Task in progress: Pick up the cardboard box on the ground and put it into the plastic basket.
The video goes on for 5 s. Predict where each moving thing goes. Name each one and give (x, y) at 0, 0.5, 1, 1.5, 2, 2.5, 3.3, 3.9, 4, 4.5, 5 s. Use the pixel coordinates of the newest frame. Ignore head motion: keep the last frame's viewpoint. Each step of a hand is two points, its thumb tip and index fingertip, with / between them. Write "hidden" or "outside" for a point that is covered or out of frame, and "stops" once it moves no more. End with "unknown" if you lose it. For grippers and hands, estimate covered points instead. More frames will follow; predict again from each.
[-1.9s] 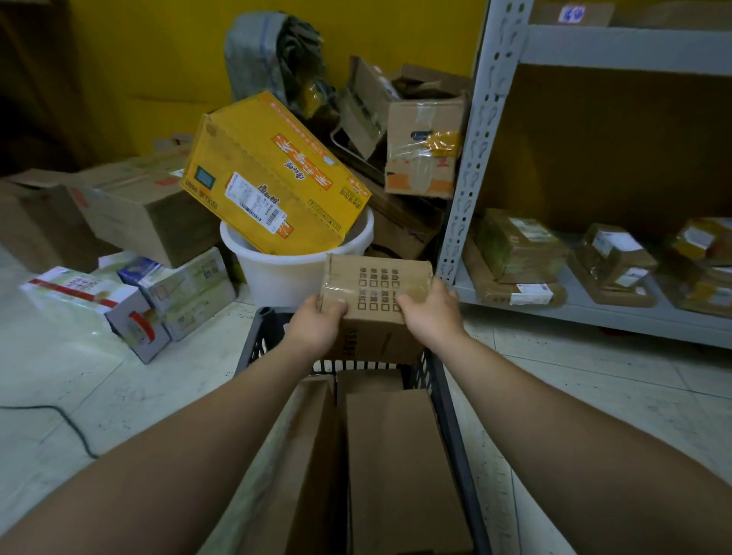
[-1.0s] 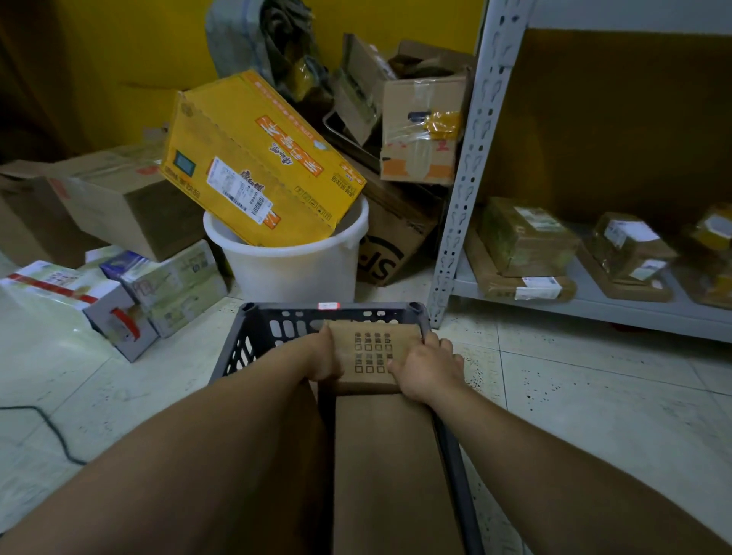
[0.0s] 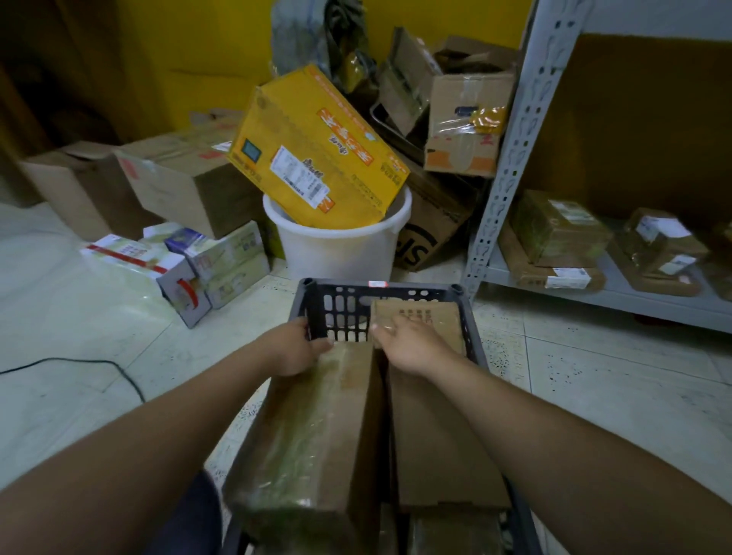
long cardboard box with yellowish tape: (315, 435) (325, 397) (331, 298) (338, 291) (337, 297) (336, 314) (334, 347) stops
left hand: (333, 338)/(314, 322) (310, 342)/(293, 338) (299, 269)/(284, 266) (304, 268)/(294, 252) (304, 279)/(294, 287) (299, 291)/(297, 286) (309, 338)/(301, 331) (303, 339)/(288, 327) (304, 338)/(292, 333) (306, 341)/(286, 327) (307, 348)/(294, 337)
right hand: (371, 320)/(386, 315) (351, 315)/(378, 308) (348, 253)/(359, 270) (357, 248)/(387, 225) (338, 269)/(362, 256) (343, 289)/(378, 273) (352, 329)/(354, 320) (352, 328)/(357, 308) (354, 329)/(352, 318) (357, 337)/(358, 333) (344, 323)/(365, 309)

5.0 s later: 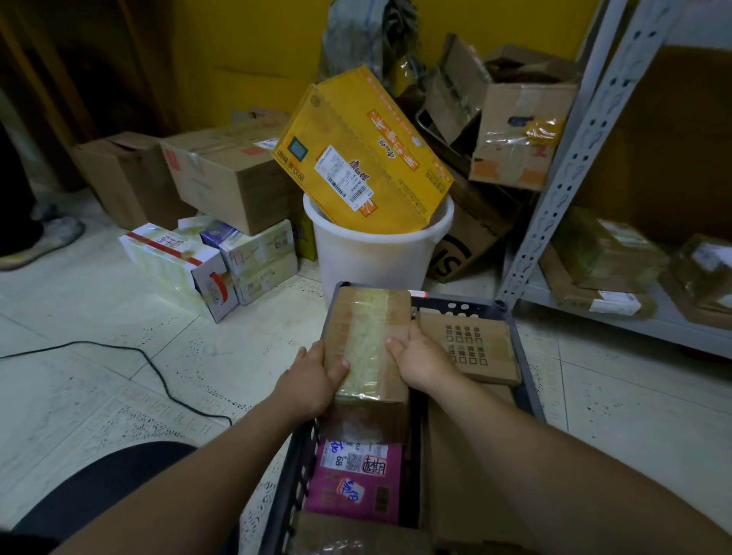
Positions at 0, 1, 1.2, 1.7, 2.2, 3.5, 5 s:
long cardboard box with yellowish tape: (366, 359) (371, 321) (371, 321) (375, 258) (370, 284) (378, 311) (377, 335)
left hand: (347, 356)/(331, 342) (347, 272)/(321, 264) (348, 269)/(336, 247) (333, 205)/(324, 222) (343, 244)/(335, 236) (346, 282)/(334, 265) (351, 337)/(335, 309)
right hand: (386, 332)/(406, 319) (388, 283)/(421, 257) (388, 271)/(430, 252) (422, 195)/(429, 211) (412, 247)/(416, 249) (412, 277)/(420, 262) (395, 305)/(414, 289)

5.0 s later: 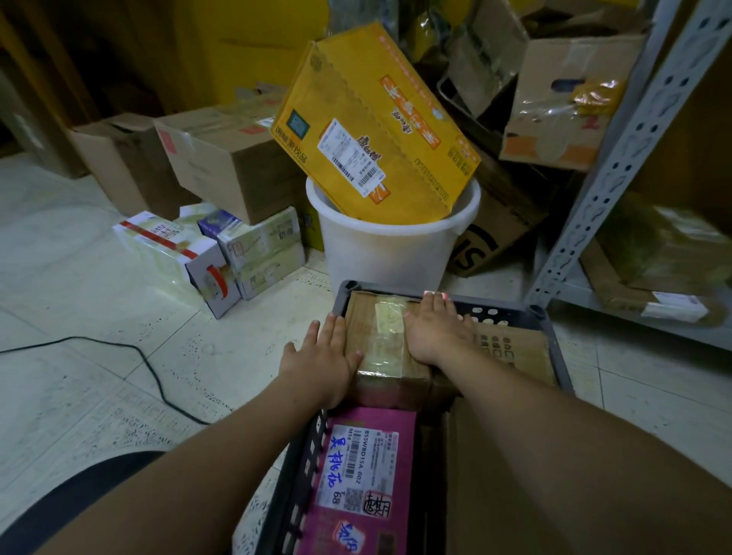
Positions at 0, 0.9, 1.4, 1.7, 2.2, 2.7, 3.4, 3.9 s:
left hand: (355, 349)/(338, 313) (373, 335)/(350, 297) (374, 340)/(352, 302) (374, 336)/(352, 299) (374, 351)/(348, 306) (368, 366)/(342, 321) (370, 366)/(343, 322) (364, 353)/(350, 317)
right hand: (409, 309)/(432, 290) (409, 312)/(429, 289) (395, 311)/(414, 287) (396, 310)/(414, 285) (393, 322)/(419, 292) (387, 335)/(411, 300) (367, 322)/(385, 291) (370, 323)/(386, 291)

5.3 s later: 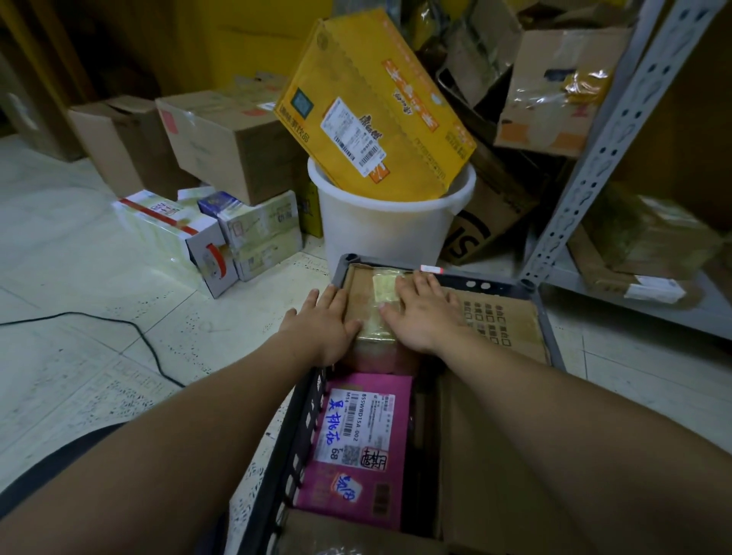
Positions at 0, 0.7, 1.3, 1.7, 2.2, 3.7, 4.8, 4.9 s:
flat plain cardboard box: (494, 463) (494, 463) (494, 463) (494, 463) (494, 463) (452, 455) (374, 446) (373, 444)
left hand: (359, 314)/(343, 284) (388, 280)/(377, 254) (374, 338)/(349, 292) (371, 400)/(349, 337) (409, 451)/(391, 377) (390, 453)/(386, 415) (383, 472)/(353, 429) (382, 476)/(358, 433)
right hand: (381, 300)/(399, 272) (405, 282)/(414, 261) (386, 329)/(405, 289) (380, 395)/(405, 339) (439, 440)/(457, 390) (441, 437)/(481, 393) (388, 430)/(412, 399) (387, 433)/(410, 409)

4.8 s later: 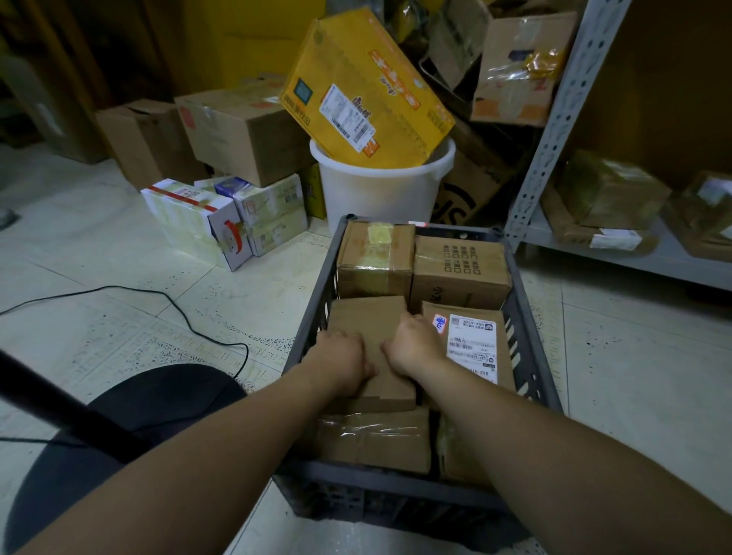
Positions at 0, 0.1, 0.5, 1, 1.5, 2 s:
flat plain cardboard box: (372, 350) (371, 350) (373, 343) (379, 340) (381, 335) (380, 331)
left hand: (378, 361)/(354, 338) (377, 365)/(359, 342) (376, 363)/(350, 336) (376, 355)/(349, 336) (376, 350)/(350, 327) (374, 346)/(350, 322)
right hand: (382, 336)/(401, 318) (381, 340)/(400, 327) (386, 335)/(403, 325) (391, 335)/(408, 320) (397, 330)/(413, 304) (396, 327)/(411, 303)

